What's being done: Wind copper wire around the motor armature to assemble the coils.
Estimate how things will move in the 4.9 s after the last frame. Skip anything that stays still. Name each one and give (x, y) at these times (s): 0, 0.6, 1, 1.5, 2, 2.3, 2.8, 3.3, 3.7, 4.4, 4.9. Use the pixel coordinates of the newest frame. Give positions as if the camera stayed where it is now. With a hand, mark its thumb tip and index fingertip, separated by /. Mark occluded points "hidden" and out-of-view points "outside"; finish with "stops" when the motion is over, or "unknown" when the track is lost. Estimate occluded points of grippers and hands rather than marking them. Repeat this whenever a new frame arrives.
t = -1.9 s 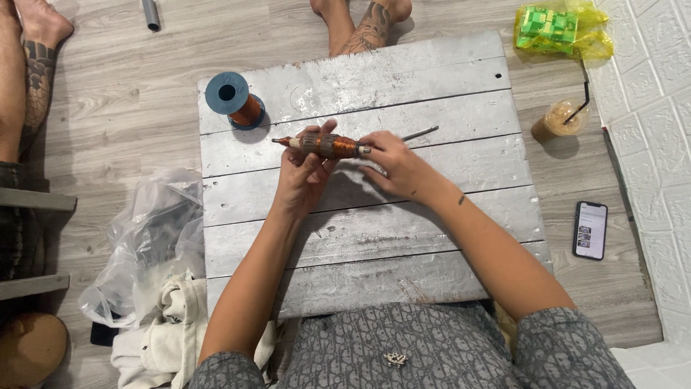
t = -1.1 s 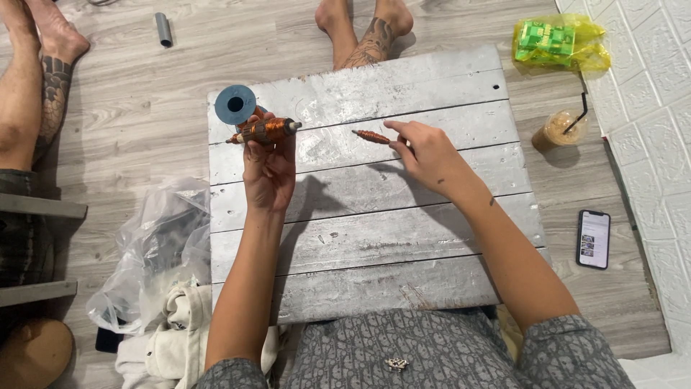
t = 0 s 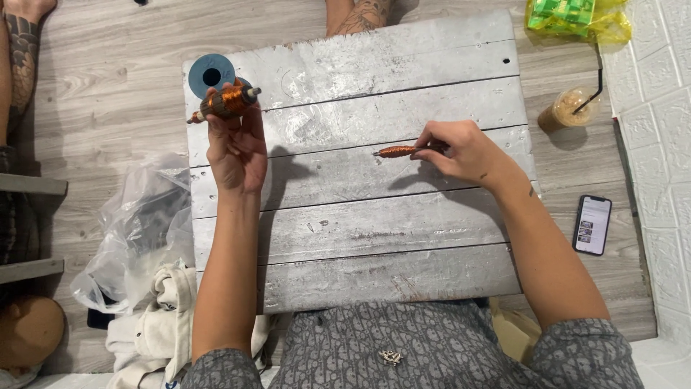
copper-wound motor armature: (226, 103) (205, 101) (171, 100) (143, 99) (128, 100) (108, 104) (102, 106) (87, 109) (89, 109) (175, 102) (290, 105)
metal rod wrapped with copper wire: (421, 150) (432, 130) (444, 125) (446, 140) (465, 110) (486, 98) (502, 94) (503, 95) (517, 91) (489, 101) (507, 131)
left hand: (208, 116)/(211, 92) (186, 117)/(188, 90) (153, 119)/(152, 91) (124, 121)/(131, 105) (115, 124)/(121, 103) (99, 127)/(98, 109) (96, 130)/(99, 106) (84, 133)/(82, 112) (87, 135)/(80, 113) (157, 118)/(155, 89) (287, 113)/(280, 94)
right hand: (415, 153)/(419, 147) (430, 132)/(436, 128) (437, 132)/(444, 122) (438, 150)/(444, 134) (459, 114)/(460, 106) (485, 93)/(479, 111) (499, 75)/(490, 101) (508, 67)/(486, 81) (515, 61)/(507, 67) (479, 96)/(485, 89) (338, 157)/(335, 109)

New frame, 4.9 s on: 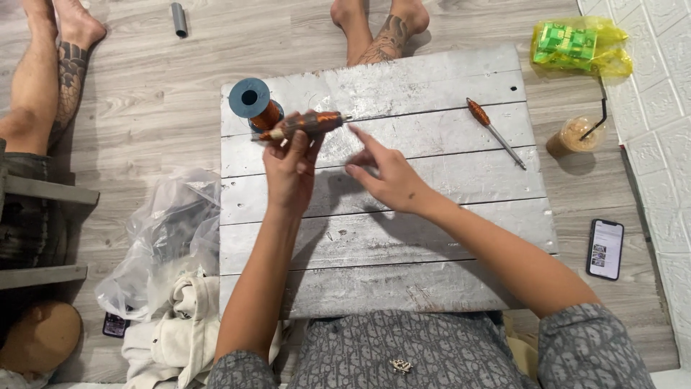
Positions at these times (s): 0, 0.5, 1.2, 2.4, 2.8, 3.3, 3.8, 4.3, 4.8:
copper-wound motor armature: (306, 125) (338, 144) (356, 163) (360, 164) (370, 177) (356, 154) (369, 182) (340, 149) (287, 121)
metal rod wrapped with copper wire: (496, 133) (496, 133) (496, 133) (496, 133) (496, 133) (496, 133) (496, 133) (496, 133) (377, 159)
left hand: (303, 132)/(297, 116) (351, 155)/(339, 134) (360, 176)/(355, 147) (369, 179)/(370, 156) (373, 190)/(374, 161) (362, 166)/(359, 144) (371, 199)/(375, 170) (339, 161)/(339, 130) (278, 132)/(276, 110)
right hand: (347, 173)/(346, 130) (371, 160)/(369, 157) (368, 198)/(365, 197) (385, 178)/(384, 182) (385, 176)/(384, 177) (366, 192)/(366, 191) (390, 152)/(382, 155) (372, 176)/(367, 172) (391, 156)/(385, 154)

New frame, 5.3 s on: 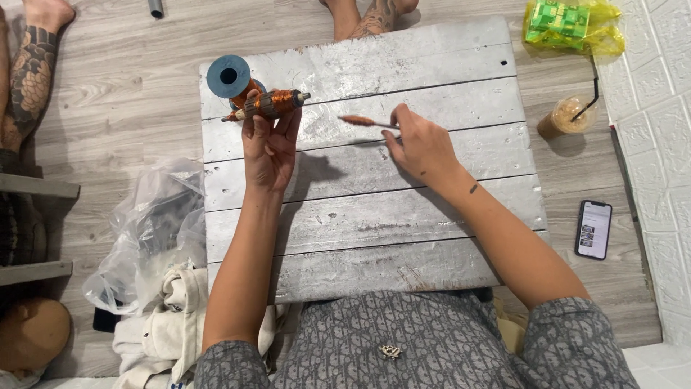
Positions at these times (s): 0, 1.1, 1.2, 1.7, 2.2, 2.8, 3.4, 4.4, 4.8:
copper-wound motor armature: (268, 105) (242, 99) (240, 100) (242, 103) (213, 101) (171, 103) (149, 109) (181, 104) (256, 102)
metal rod wrapped with copper wire: (385, 125) (399, 125) (401, 119) (433, 108) (427, 125) (416, 137) (434, 123) (452, 101) (455, 98)
left hand: (255, 118)/(255, 91) (227, 113)/(226, 90) (228, 113)/(225, 91) (230, 116)/(226, 95) (199, 118)/(195, 96) (160, 121)/(155, 101) (137, 127)/(138, 107) (169, 121)/(166, 99) (255, 113)/(243, 91)
right hand: (387, 135)/(393, 125) (394, 128)/(402, 126) (403, 121)/(402, 124) (421, 103)/(420, 111) (408, 125)/(418, 116) (404, 142)/(413, 129) (420, 124)/(419, 111) (453, 98)/(457, 99) (444, 93)/(455, 81)

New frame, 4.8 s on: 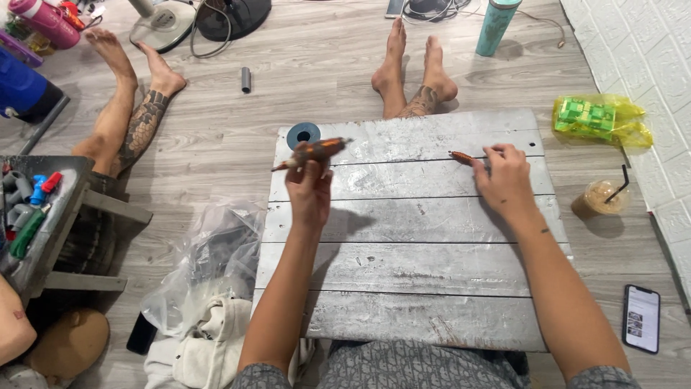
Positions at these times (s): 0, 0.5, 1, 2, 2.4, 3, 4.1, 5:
copper-wound motor armature: (313, 152) (377, 174) (362, 168) (399, 214) (411, 224) (386, 191) (392, 186) (383, 180)
left hand: (311, 160)/(304, 144) (382, 184)/(371, 162) (368, 178)/(361, 157) (401, 229)/(408, 207) (410, 240)/(416, 215) (392, 205)/(391, 182) (402, 195)/(395, 175) (380, 182)/(381, 165)
right hand: (473, 161)/(484, 152) (376, 232)/(372, 223) (397, 213)/(392, 216) (435, 195)/(428, 189) (413, 219)/(404, 212) (419, 209)/(410, 211) (414, 219)/(409, 219) (408, 217)/(409, 218)

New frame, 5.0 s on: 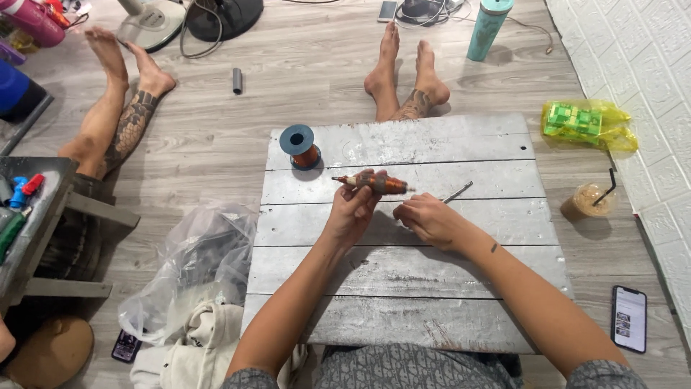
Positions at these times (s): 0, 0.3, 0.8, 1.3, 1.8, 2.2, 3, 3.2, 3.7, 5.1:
copper-wound motor armature: (375, 184) (361, 173) (307, 154) (301, 155) (290, 154) (273, 153) (262, 153) (255, 152) (245, 153) (206, 157)
metal rod wrapped with copper wire: (445, 200) (445, 200) (444, 195) (443, 190) (424, 202) (434, 205) (454, 188) (460, 191) (457, 188) (476, 178)
left hand: (372, 186)/(373, 169) (353, 177)/(355, 162) (297, 161)/(299, 145) (292, 161)/(292, 150) (282, 164)/(285, 152) (261, 162)/(265, 150) (251, 162)/(257, 152) (242, 161)/(252, 153) (231, 162)/(243, 155) (195, 165)/(206, 161)
right hand: (400, 221)/(401, 222) (393, 222)/(392, 213) (419, 198)/(409, 177) (425, 189)/(428, 177) (409, 204)/(414, 198) (416, 213)/(423, 197) (435, 186)/(435, 184) (441, 199)/(452, 183) (441, 193)/(448, 185) (467, 167)/(473, 159)

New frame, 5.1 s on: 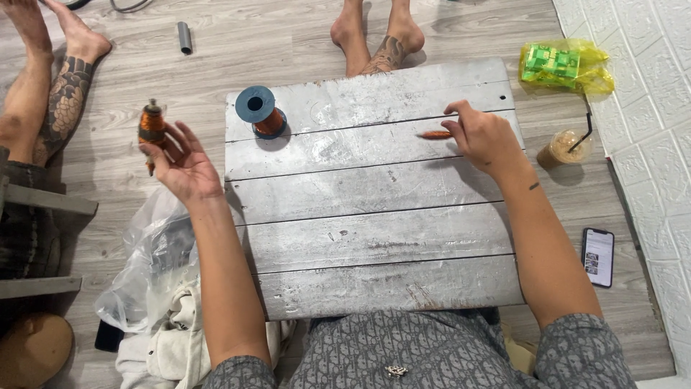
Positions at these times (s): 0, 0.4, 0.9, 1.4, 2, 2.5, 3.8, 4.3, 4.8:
copper-wound motor armature: (151, 130) (137, 137) (134, 138) (137, 137) (123, 146) (125, 148) (311, 136) (332, 148) (368, 196)
metal rod wrapped with copper wire: (456, 134) (462, 132) (459, 128) (469, 112) (480, 109) (487, 107) (480, 126) stops
left hand: (140, 141)/(153, 135) (130, 150)/(132, 144) (129, 152)/(127, 145) (131, 151)/(130, 144) (119, 160)/(116, 153) (119, 160)/(118, 156) (304, 139)/(304, 129) (347, 155)/(336, 134) (372, 211)/(370, 177)
right hand: (446, 122)/(452, 113) (448, 123)/(460, 116) (448, 134)/(456, 127) (459, 108)/(471, 117) (475, 100)/(470, 114) (481, 99)/(486, 106) (346, 166)/(345, 158) (361, 165)/(357, 163) (368, 195)/(362, 189)

